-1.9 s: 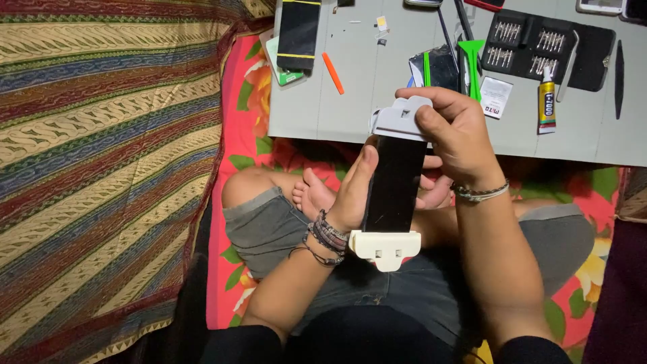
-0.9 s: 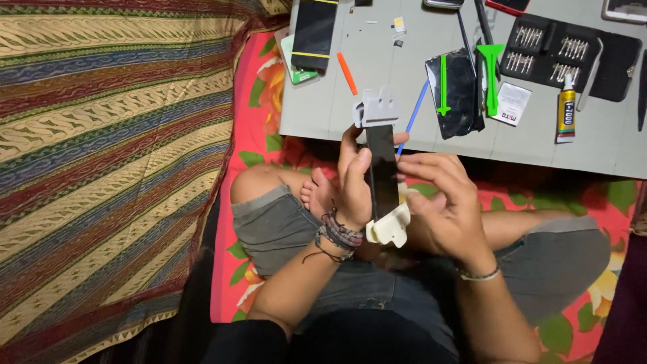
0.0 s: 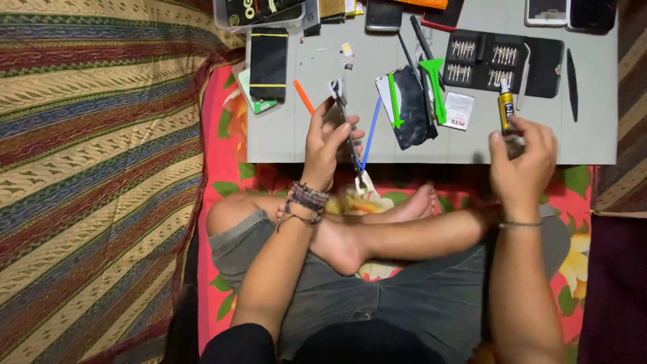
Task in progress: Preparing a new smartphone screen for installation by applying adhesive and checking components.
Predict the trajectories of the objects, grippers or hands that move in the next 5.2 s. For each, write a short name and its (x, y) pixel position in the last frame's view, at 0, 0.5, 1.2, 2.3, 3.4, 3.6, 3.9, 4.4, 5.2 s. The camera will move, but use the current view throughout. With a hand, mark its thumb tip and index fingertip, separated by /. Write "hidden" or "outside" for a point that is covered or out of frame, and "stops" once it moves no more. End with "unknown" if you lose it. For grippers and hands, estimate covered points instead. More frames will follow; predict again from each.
phone screen with two plastic clamps: (350, 142) (354, 129) (347, 133) (339, 131) (336, 127) (346, 119) (359, 121) (352, 128) (352, 128)
yellow glue tube: (508, 116) (503, 107) (445, 136) (348, 136) (403, 147) (420, 148) (431, 160) (434, 159) (392, 194)
small white glue cap: (504, 85) (501, 79) (421, 160) (338, 132) (404, 131) (423, 133) (434, 145) (436, 145) (361, 204)
left hand: (347, 125)/(334, 98) (354, 122)/(337, 93) (341, 120)/(339, 96) (330, 130)/(337, 104) (335, 110)/(329, 101) (354, 110)/(336, 100) (376, 126)/(352, 106) (342, 111)/(309, 91) (383, 200)/(371, 196)
right hand: (498, 136)/(509, 120) (498, 125)/(513, 111) (438, 152)/(439, 122) (334, 145)/(339, 120) (396, 150)/(391, 141) (411, 152)/(407, 137) (422, 160)/(420, 148) (424, 159)/(422, 144) (410, 185)/(387, 182)

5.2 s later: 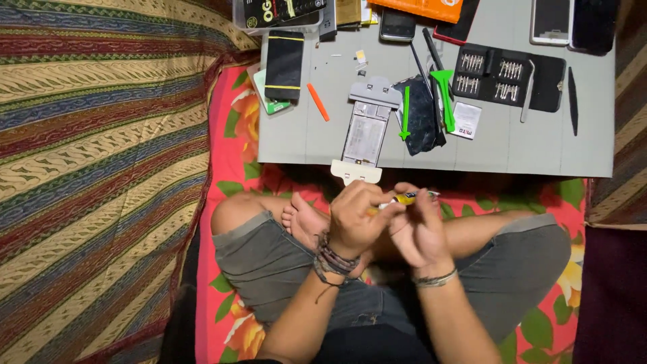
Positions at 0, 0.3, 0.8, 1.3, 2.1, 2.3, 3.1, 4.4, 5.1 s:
phone screen with two plastic clamps: (366, 133) (366, 133) (366, 133) (366, 133) (366, 133) (366, 133) (366, 133) (367, 128) (369, 171)
yellow glue tube: (410, 198) (414, 201) (424, 187) (423, 185) (425, 164) (432, 166) (441, 178) (486, 173) (460, 157)
small white glue cap: (384, 205) (379, 206) (393, 190) (396, 187) (362, 153) (340, 139) (324, 132) hidden (323, 133)
left hand: (404, 203)/(391, 199) (394, 199)/(369, 213) (396, 191)/(395, 185) (394, 184)/(388, 190) (354, 147)/(355, 159) (337, 139)/(334, 142) (323, 137)/(321, 138) (386, 143)/(350, 94) (358, 170)/(377, 154)
right hand: (424, 191)/(401, 188) (408, 200)/(400, 193) (422, 192)/(422, 175) (421, 190)/(421, 173) (428, 167)/(425, 153) (437, 170)/(432, 154) (444, 182)/(439, 168) (489, 177)/(487, 164) (445, 158)/(466, 140)

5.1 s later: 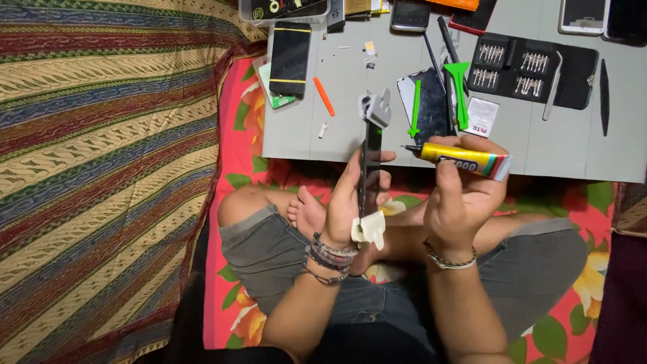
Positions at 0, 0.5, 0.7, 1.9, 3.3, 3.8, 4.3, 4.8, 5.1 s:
phone screen with two plastic clamps: (371, 170) (387, 182) (386, 183) (383, 189) stops
yellow glue tube: (461, 160) (453, 162) (457, 168) (445, 174) (433, 181) (431, 184) (428, 186) (428, 190) (428, 192)
left hand: (357, 170)/(379, 152) (379, 178)/(378, 140) (378, 180)/(375, 139) (375, 183)/(375, 146) (372, 184)/(374, 149) (370, 183)/(374, 148) (369, 182)/(371, 147) (369, 182)/(371, 146) (369, 186)/(372, 152)
right hand: (445, 161)/(469, 142) (437, 160)/(459, 142) (434, 163)/(460, 148) (420, 168)/(447, 158) (410, 174)/(433, 172) (408, 177)/(430, 174) (406, 180)/(428, 177) (405, 184)/(428, 181) (407, 187)/(429, 182)

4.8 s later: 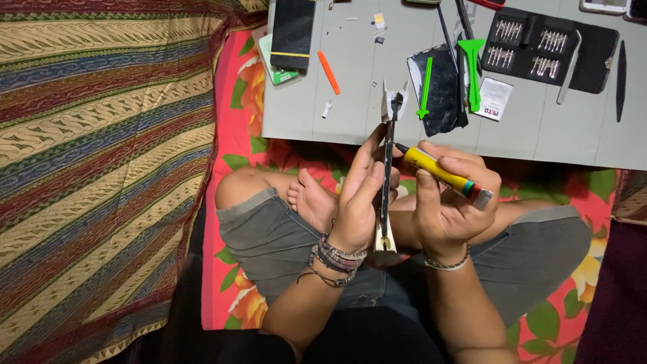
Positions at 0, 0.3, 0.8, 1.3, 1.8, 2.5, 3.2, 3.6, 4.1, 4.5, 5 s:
yellow glue tube: (445, 174) (444, 176) (444, 182) (440, 187) (436, 193) (433, 200) (436, 201) (431, 198) (426, 205) (426, 210) (423, 218)
left hand: (379, 164)/(381, 127) (379, 168)/(381, 134) (378, 166)/(380, 130) (374, 166)/(376, 129) (373, 165)/(374, 130) (375, 166)/(377, 132) (372, 167)/(387, 137) (372, 166)/(385, 135) (370, 163)/(380, 132) (368, 165)/(380, 133) (369, 165)/(391, 138)
right hand: (420, 167)/(444, 164) (422, 170)/(445, 165) (419, 175)/(441, 173) (416, 182)/(436, 179) (410, 186)/(432, 183) (409, 195)/(432, 192) (411, 197)/(434, 194) (405, 192)/(428, 189) (403, 200)/(423, 197) (404, 205)/(424, 203) (398, 214)/(422, 211)

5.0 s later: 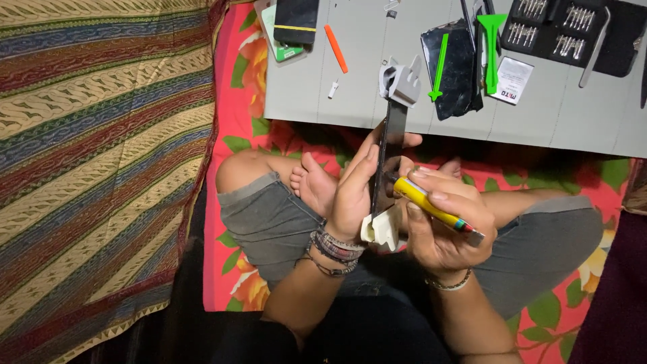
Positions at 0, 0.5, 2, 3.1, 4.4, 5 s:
yellow glue tube: (435, 208) (432, 217) (432, 229) (435, 247) (436, 256) (433, 254)
left hand: (377, 150)/(401, 122) (377, 151)/(403, 124) (379, 154)/(399, 127) (371, 150)/(381, 111) (379, 153)/(421, 137) (373, 151)/(414, 135)
right hand: (408, 203)/(434, 201) (403, 212)/(430, 209) (406, 232)/(430, 228) (414, 245)/(436, 241) (419, 257)/(439, 252) (414, 254)/(435, 247)

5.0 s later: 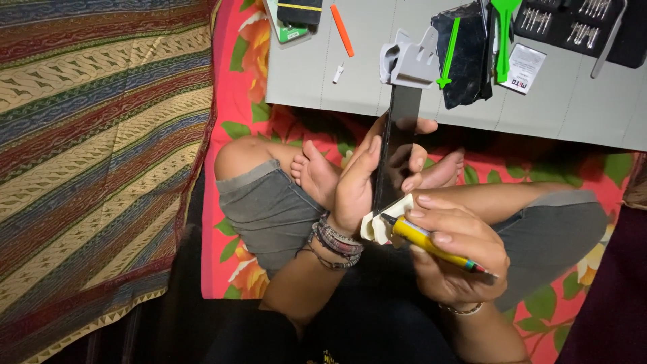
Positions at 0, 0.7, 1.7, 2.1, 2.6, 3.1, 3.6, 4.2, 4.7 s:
phone screen with two plastic clamps: (396, 148) (394, 148) (402, 157) (386, 143) (375, 145) (374, 154) (370, 183) (373, 187) (372, 192)
yellow glue tube: (440, 247) (435, 239) (499, 205) (504, 177) (494, 172) (499, 175) (485, 192) (473, 193) (480, 201)
left hand: (379, 140)/(422, 124) (378, 139)/(419, 125) (380, 142)/(429, 134) (364, 135)/(382, 119) (374, 157)/(374, 130) (367, 163)/(369, 137) (358, 189)/(371, 151) (360, 195)/(376, 164) (358, 197)/(376, 167)
right hand: (419, 247)/(442, 240) (415, 239)/(432, 228) (485, 209)/(503, 184) (503, 181)/(506, 161) (494, 174)/(496, 157) (495, 177)/(502, 161) (456, 185)/(490, 172) (444, 184)/(479, 180) (451, 193)/(485, 186)

